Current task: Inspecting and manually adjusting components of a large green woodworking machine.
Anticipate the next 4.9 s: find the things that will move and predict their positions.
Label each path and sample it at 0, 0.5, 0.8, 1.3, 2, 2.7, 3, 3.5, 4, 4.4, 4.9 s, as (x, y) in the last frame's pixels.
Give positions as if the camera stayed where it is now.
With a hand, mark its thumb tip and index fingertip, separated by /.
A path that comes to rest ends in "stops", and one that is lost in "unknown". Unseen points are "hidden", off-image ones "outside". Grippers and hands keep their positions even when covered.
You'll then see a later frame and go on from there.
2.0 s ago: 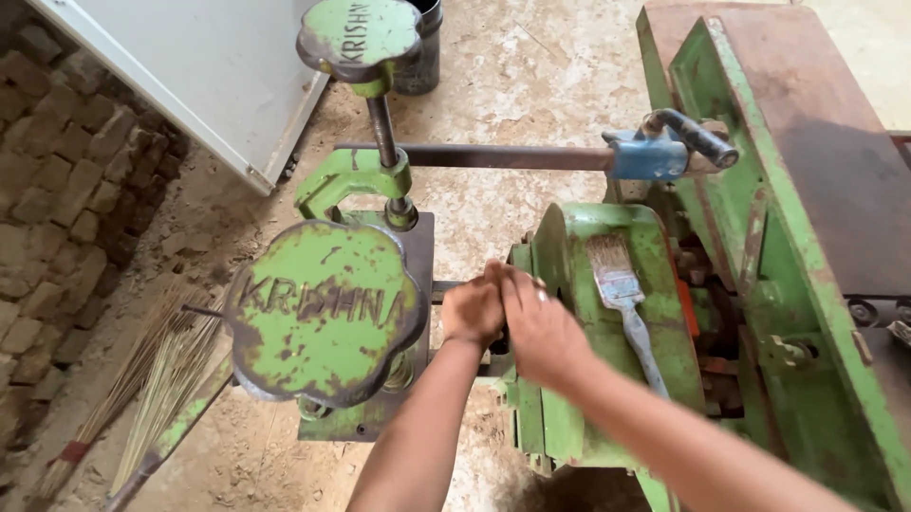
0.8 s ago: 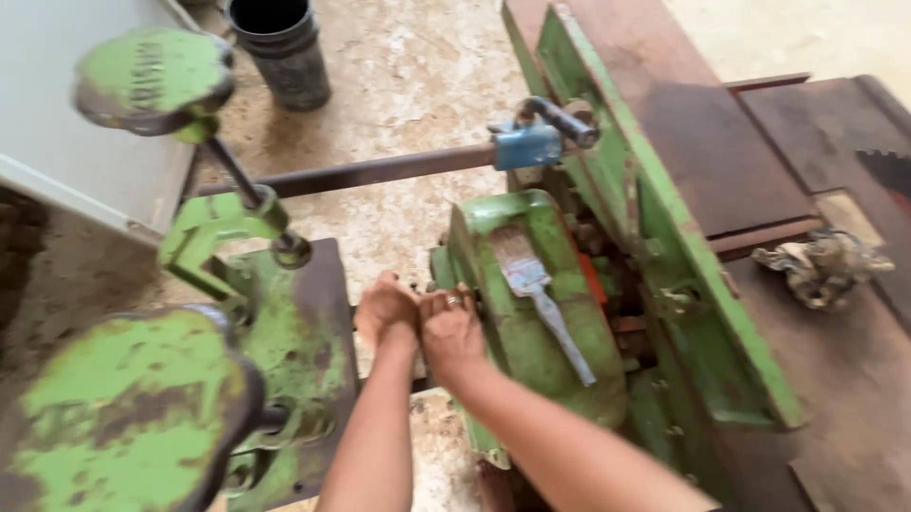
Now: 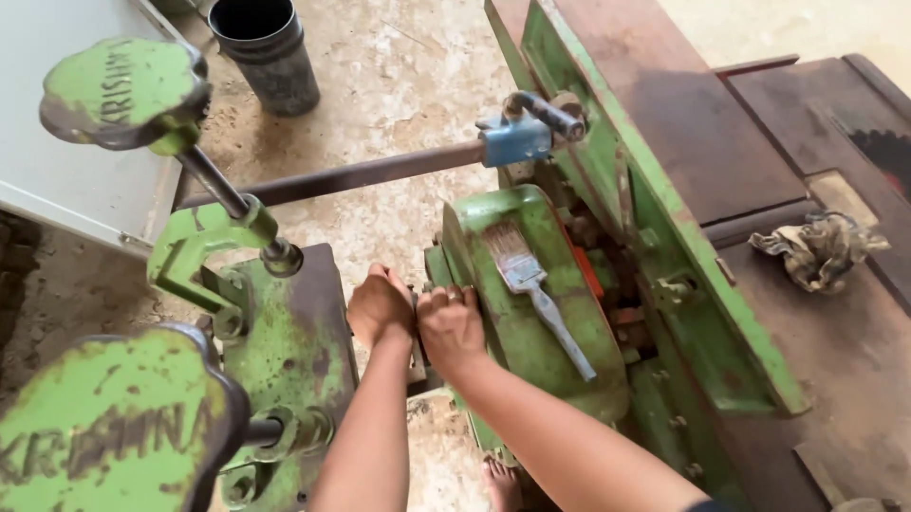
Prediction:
rusty metal spindle chuck: (421, 303) (426, 329) (425, 329) (411, 331) (455, 327) (440, 323) (432, 327) (432, 323) (439, 328) (437, 331) (430, 324)
left hand: (393, 272)/(386, 282) (378, 323)/(377, 311) (390, 336)/(388, 319) (400, 353)/(397, 323) (383, 357)/(389, 326) (378, 368)/(381, 329) (381, 366)/(382, 327) (409, 376)/(373, 317) (418, 387)/(381, 318) (422, 361)/(373, 312) (432, 365)/(377, 317)
right hand: (430, 314)/(430, 307) (450, 360)/(446, 338) (434, 332)/(438, 330) (413, 332)/(415, 328) (440, 383)/(425, 338) (409, 340)/(410, 323) (409, 349)/(415, 349) (406, 341)/(411, 323) (417, 341)/(425, 334) (410, 350)/(419, 325) (411, 363)/(427, 346)

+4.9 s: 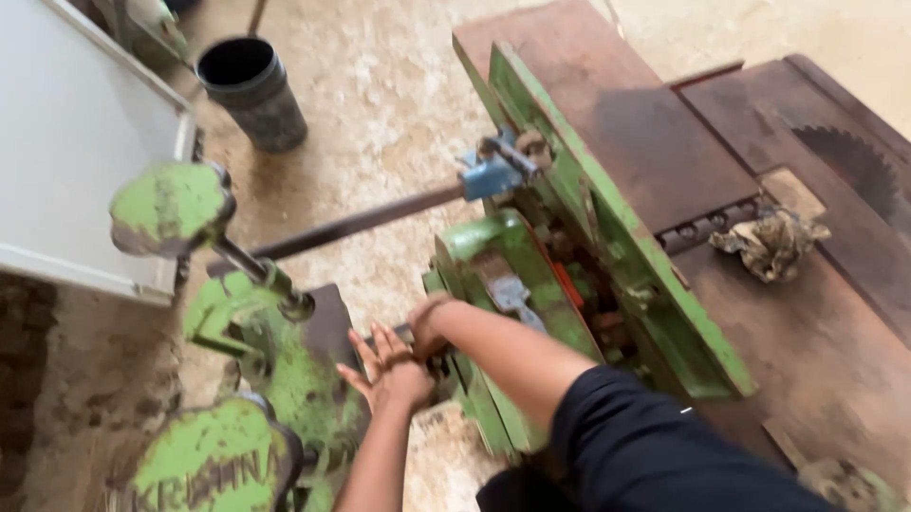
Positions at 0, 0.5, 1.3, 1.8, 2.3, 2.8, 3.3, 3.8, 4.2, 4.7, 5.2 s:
green KRISHNA clamp handwheel: (208, 472) (208, 472) (208, 472) (208, 472) (208, 472) (208, 472) (245, 440) (281, 409) (244, 429) (281, 382) (282, 367)
rusty metal spindle chuck: (431, 333) (444, 333) (433, 339) (437, 364) (445, 406) (462, 496) stops
left hand: (438, 367)/(385, 332) (424, 371)/(392, 339) (396, 359)/(402, 363) (403, 300)/(402, 295) (330, 332)/(380, 271) (368, 448)/(280, 335) (118, 388)/(215, 346) (283, 389)/(237, 387) (232, 445)/(132, 423) (233, 363)/(225, 388) (212, 347)/(195, 369)
right hand: (419, 368)/(431, 353) (439, 321)/(415, 323) (443, 340)/(432, 333) (399, 302)/(401, 291) (414, 326)/(390, 310) (334, 403)/(289, 308) (179, 432)/(181, 305) (220, 427)/(221, 355) (267, 397)/(254, 393) (320, 353)/(301, 345) (288, 432)/(276, 377)

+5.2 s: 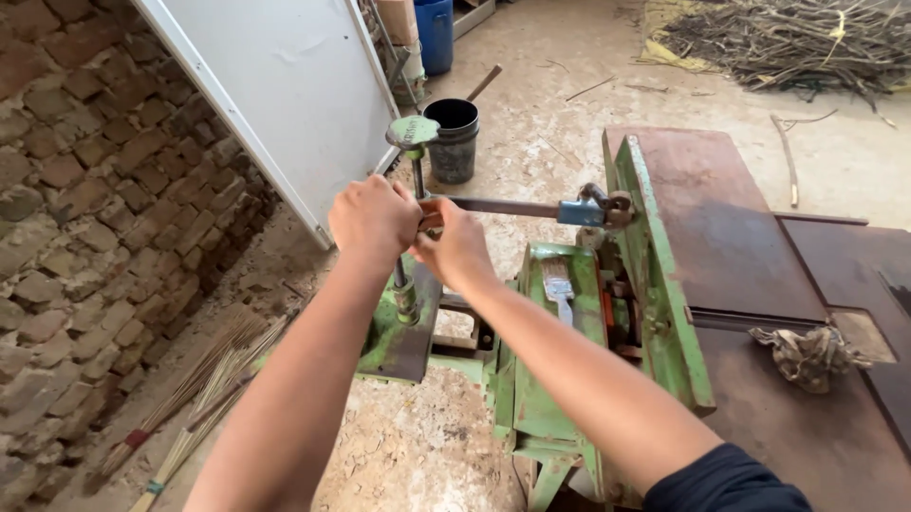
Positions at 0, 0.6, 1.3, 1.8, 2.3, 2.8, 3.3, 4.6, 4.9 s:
green KRISHNA clamp handwheel: (416, 218) (365, 217) (368, 214) (368, 209) (369, 209) (381, 214) (384, 203) (363, 218) (363, 218)
left hand: (399, 183)/(382, 198) (334, 174)/(353, 196) (350, 165)/(378, 184) (354, 159)/(382, 180) (345, 148)/(361, 175) (351, 160)/(386, 181) (424, 220)/(377, 199) (510, 211)/(527, 225) (540, 236)/(533, 246)
right hand: (406, 242)/(411, 220) (345, 216)/(363, 185) (371, 250)/(361, 219) (350, 269)/(346, 169) (333, 249)/(382, 188) (386, 186)/(378, 195) (394, 171)/(383, 181) (510, 244)/(512, 237) (542, 301)/(556, 280)

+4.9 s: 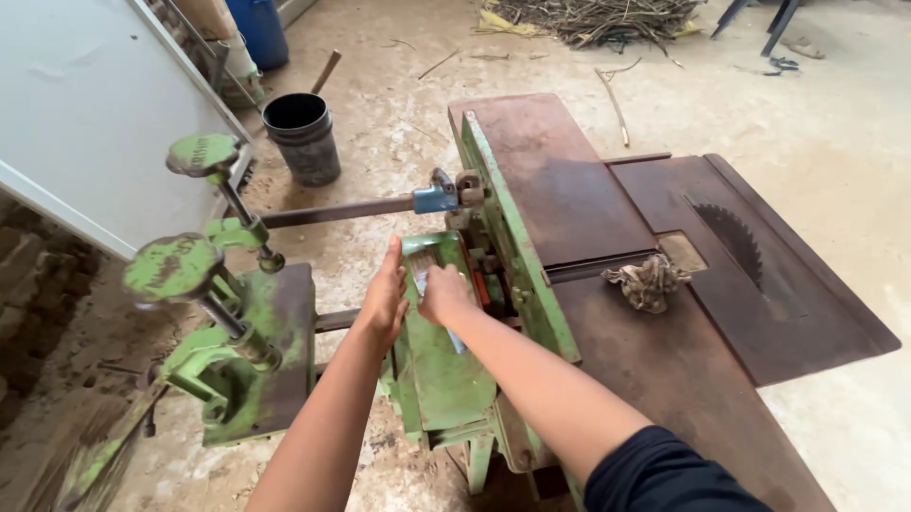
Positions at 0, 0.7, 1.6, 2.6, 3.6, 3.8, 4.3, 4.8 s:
paintbrush with blue-grey handle: (426, 282) (403, 251) (289, 281) (160, 362) (232, 349) (206, 388) (180, 406) (143, 409)
left hand: (391, 242)/(396, 250) (395, 238)/(417, 263) (255, 275)/(287, 280) (107, 353)/(158, 359) (160, 346)/(196, 341) (153, 351)/(183, 346) (147, 353)/(179, 346) (90, 348)/(158, 341)
right hand: (418, 302)/(427, 277) (399, 266)/(418, 272) (290, 304)/(294, 292) (142, 398)/(175, 380) (223, 375)/(241, 344) (193, 424)/(218, 388) (170, 445)/(201, 409) (135, 453)/(164, 414)

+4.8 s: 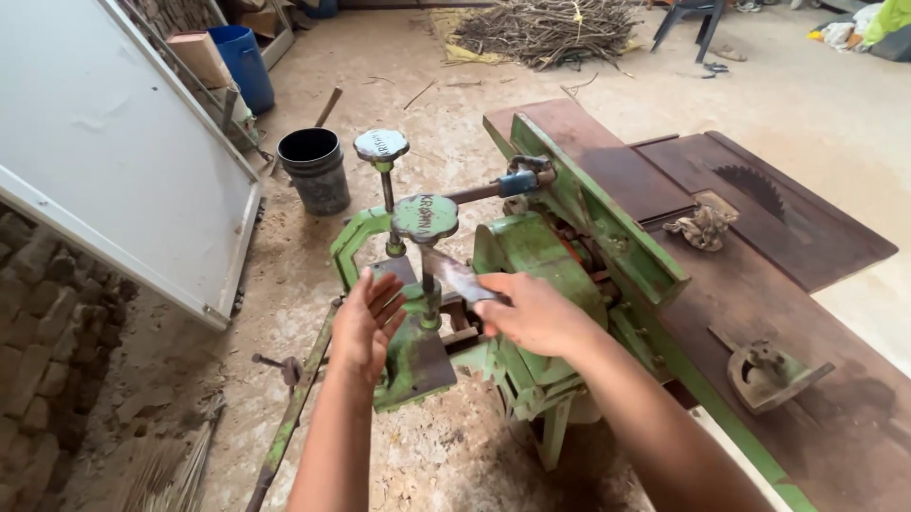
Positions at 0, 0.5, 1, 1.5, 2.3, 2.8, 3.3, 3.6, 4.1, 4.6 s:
paintbrush with blue-grey handle: (468, 286) (412, 330) (430, 329) (393, 373) (372, 387) (315, 347) (269, 302) (342, 188) (522, 173) (432, 191)
left hand: (364, 272)/(391, 274) (345, 273)/(381, 276) (330, 275)/(367, 276) (313, 284)/(354, 286) (271, 365)/(296, 357) (248, 356)/(264, 350) (287, 302)/(242, 281) (376, 222)/(324, 177) (562, 181)/(529, 159) (403, 117)/(383, 122)
right hand: (483, 311)/(473, 294) (428, 361)/(423, 335) (447, 352)/(451, 341) (425, 375)/(424, 362) (394, 402)/(394, 399) (316, 355)/(314, 360) (286, 327)/(271, 293) (369, 246)/(360, 191) (544, 213)/(535, 183) (439, 202)/(434, 188)

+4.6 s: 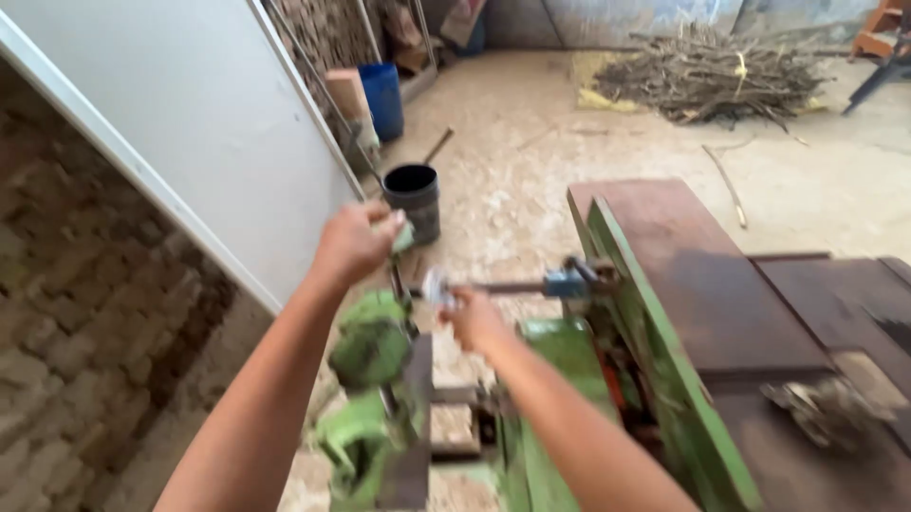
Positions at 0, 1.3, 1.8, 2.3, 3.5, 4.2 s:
paintbrush with blue-grey handle: (440, 292) (427, 281) (430, 298) (425, 300) (547, 311) (593, 375)
left hand: (403, 219)/(389, 215) (414, 239)/(367, 195) (410, 222)/(392, 184) (410, 244)/(404, 211) (570, 342)/(569, 331) (561, 407)/(558, 380)
right hand: (440, 308)/(446, 286) (443, 295)/(438, 285) (451, 308)/(440, 290) (443, 306)/(449, 316) (571, 347)/(576, 335) (571, 434)/(558, 408)

